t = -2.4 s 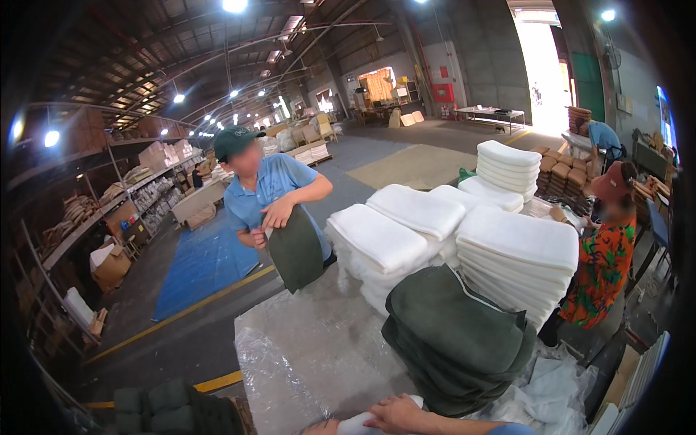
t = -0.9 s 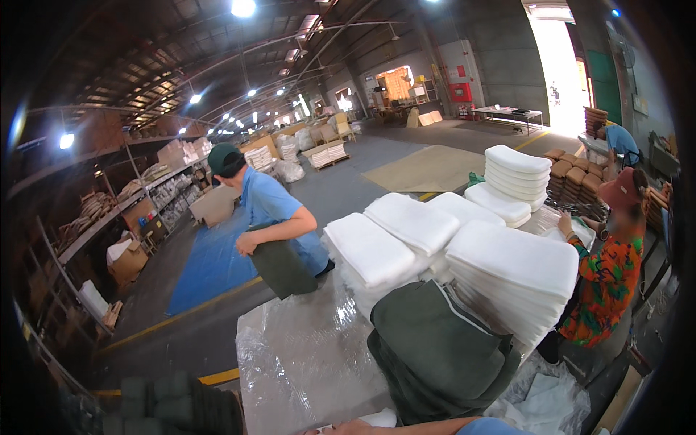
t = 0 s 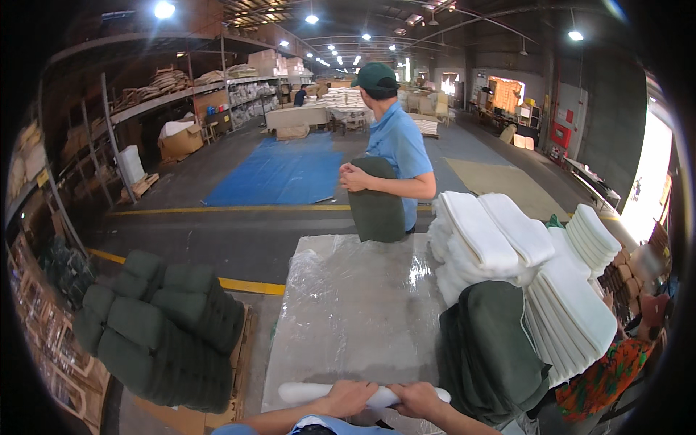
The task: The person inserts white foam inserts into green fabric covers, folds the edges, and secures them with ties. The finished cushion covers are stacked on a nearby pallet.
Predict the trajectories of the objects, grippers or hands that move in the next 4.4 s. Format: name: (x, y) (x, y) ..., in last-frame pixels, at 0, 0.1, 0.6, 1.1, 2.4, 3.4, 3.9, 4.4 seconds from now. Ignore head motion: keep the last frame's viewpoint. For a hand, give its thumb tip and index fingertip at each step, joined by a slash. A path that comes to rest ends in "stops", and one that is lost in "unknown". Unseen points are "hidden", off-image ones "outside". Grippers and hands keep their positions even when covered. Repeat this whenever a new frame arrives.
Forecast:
white foam insert: (368, 396) (366, 399) (359, 405) (364, 409) (370, 410) (375, 408) (366, 412) (372, 409)
left hand: (367, 407)/(374, 391) (364, 409)/(369, 395) (365, 415)/(366, 403) (360, 419)/(362, 402) (357, 424)/(363, 411) (357, 419)/(359, 408) (353, 430)/(359, 413) (357, 421)/(359, 409)
right hand: (392, 406)/(386, 390) (391, 411)/(386, 395) (372, 424)/(381, 400) (363, 412)/(371, 399) (405, 399)/(406, 403) (471, 343)/(489, 327) (484, 337)/(490, 325) (461, 357)/(469, 338)

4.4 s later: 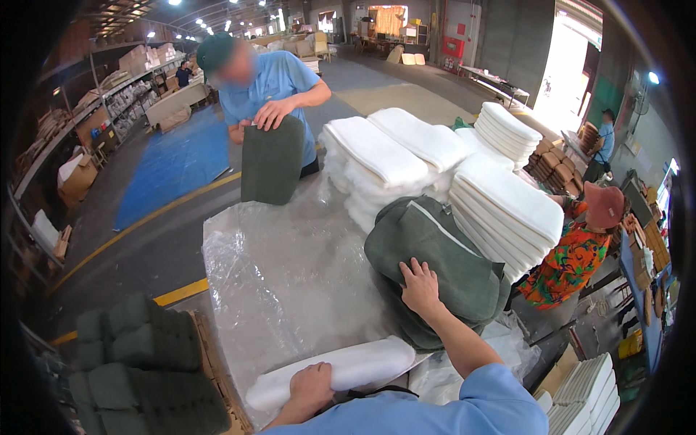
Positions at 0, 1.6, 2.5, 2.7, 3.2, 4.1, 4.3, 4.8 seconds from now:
white foam insert: (335, 371) (318, 381) stops
green fabric cover: (435, 259) (319, 287) (328, 309) (334, 311) (342, 306) (349, 315) (342, 312) (343, 366)
left hand: (331, 386)/(326, 374) (275, 319)/(287, 305) (274, 329)/(281, 320) (304, 343)/(313, 323) (304, 330)/(317, 310) (296, 372)/(328, 325) (270, 364)/(302, 326) (285, 359)/(298, 347)
right hand: (403, 283)/(403, 262) (358, 271)/(352, 267) (371, 278)/(366, 278) (369, 280)/(365, 280) (377, 271)/(371, 271) (382, 294)/(380, 298) (401, 282)/(399, 284) (363, 310)/(359, 320)

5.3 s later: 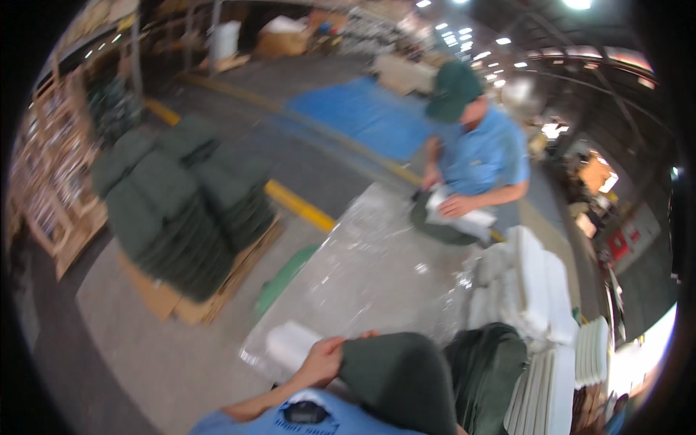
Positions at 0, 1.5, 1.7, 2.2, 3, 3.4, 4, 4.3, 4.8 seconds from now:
white foam insert: (294, 346) (294, 346) (294, 346) (294, 346) (371, 404) (397, 418) (407, 420) (405, 419) hidden
green fabric cover: (400, 381) (424, 380) (419, 387) (369, 384) (318, 363) (329, 365) (348, 356) (347, 353) (349, 346)
left hand: (346, 346)/(355, 349) (356, 370)/(375, 347) (358, 377)/(377, 360) (304, 361)/(317, 363) (276, 345)/(270, 330) (272, 347)/(279, 334) (275, 338)/(284, 329) (288, 335)/(295, 327) (286, 332)/(295, 325)
right hand: (377, 339)/(369, 335) (358, 355)/(350, 353) (366, 357)/(356, 356) (336, 348)/(331, 346) (294, 321)/(294, 316) (417, 387)/(402, 359) (431, 390)/(440, 385) (424, 399)/(433, 391) (410, 400)/(416, 395)

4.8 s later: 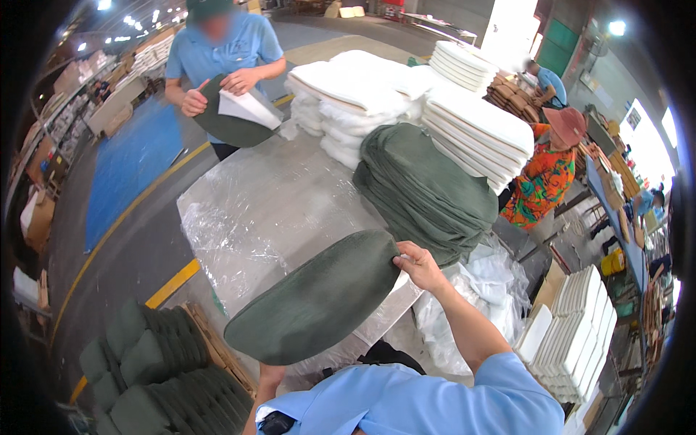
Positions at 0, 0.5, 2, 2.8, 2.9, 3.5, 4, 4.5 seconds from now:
green fabric cover: (313, 299) (322, 335) (390, 369) (370, 374) (367, 374) (363, 372) (362, 366) (356, 359)
left hand: (286, 350)/(281, 339) (267, 360)/(263, 353) (387, 396)/(378, 391) (407, 372)/(409, 367) (403, 380)/(401, 375) (397, 357)/(392, 351) (395, 348)/(389, 353) (392, 342)/(388, 346)
right hand: (393, 263)/(391, 254) (402, 305)/(397, 297) (404, 353)/(388, 354) (412, 339)/(402, 343) (412, 339)/(401, 343) (413, 343)/(406, 349) (409, 347)/(403, 349) (407, 347)/(401, 351)

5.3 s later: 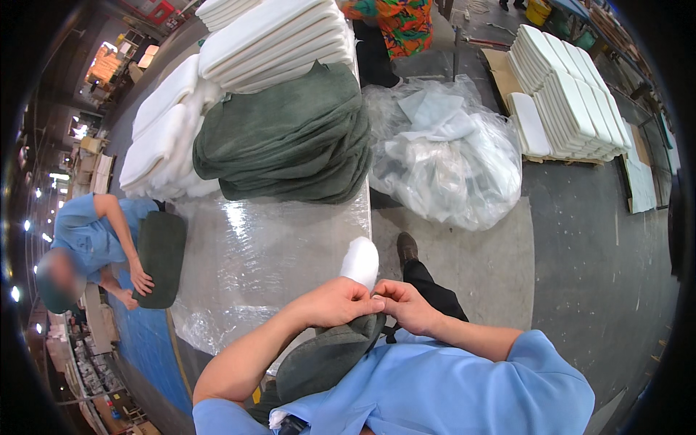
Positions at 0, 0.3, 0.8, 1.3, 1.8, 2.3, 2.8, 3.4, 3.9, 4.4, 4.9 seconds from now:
white foam insert: (359, 265) (359, 265) (359, 265) (358, 252) (353, 221) (358, 230) (360, 223) (348, 259) (338, 270) (346, 272) (353, 273)
green fabric cover: (332, 353) (324, 350) (328, 349) (326, 341) (342, 304) (348, 300) (347, 294) (350, 296) (348, 296) (356, 296) (369, 304)
left hand: (378, 306)/(363, 316) (372, 288)/(360, 296) (368, 305)/(356, 306) (367, 283)/(360, 277) (363, 244)/(361, 247) (368, 244)/(362, 256) (364, 229)/(358, 237) (385, 234)/(371, 249) (382, 236)/(373, 238) (383, 231)/(375, 235) (385, 226)/(382, 231)
right hand: (373, 299)/(371, 304) (370, 295)/(367, 299) (365, 305)/(370, 307) (369, 289)/(375, 279) (368, 254)/(373, 258) (369, 250)/(374, 263) (367, 234)/(370, 248) (380, 232)/(378, 244) (386, 226)/(372, 238) (379, 224)/(379, 239) (379, 249)/(386, 253)

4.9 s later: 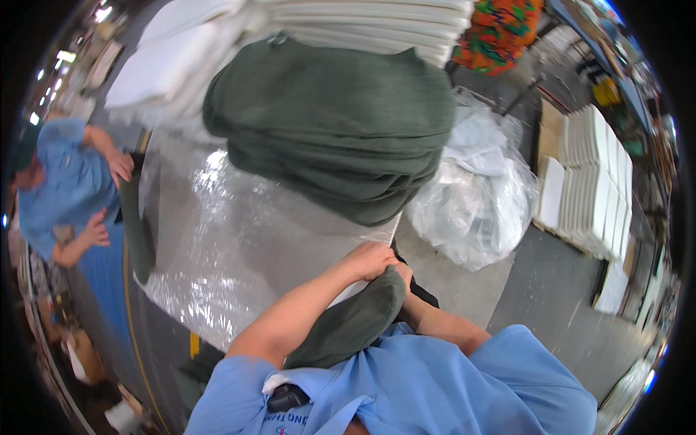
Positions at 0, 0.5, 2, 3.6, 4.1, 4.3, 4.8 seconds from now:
white foam insert: (348, 294) (347, 291) hidden hidden (157, 282) (139, 221) (329, 232)
green fabric cover: (350, 322) (345, 329) (330, 344) (332, 325) (252, 297) (224, 293) (331, 314)
left hand: (398, 260)/(391, 260) (328, 315)/(332, 319) (302, 338)/(296, 330) (276, 363)/(280, 361) (242, 318)/(241, 300) (220, 318)/(224, 298) (310, 314)/(313, 319)
right hand: (375, 266)/(379, 271) (394, 241)/(380, 257) (305, 328)/(308, 324) (321, 292)/(327, 281) (270, 258)/(278, 262) (262, 270)/(263, 270) (341, 298)/(329, 299)

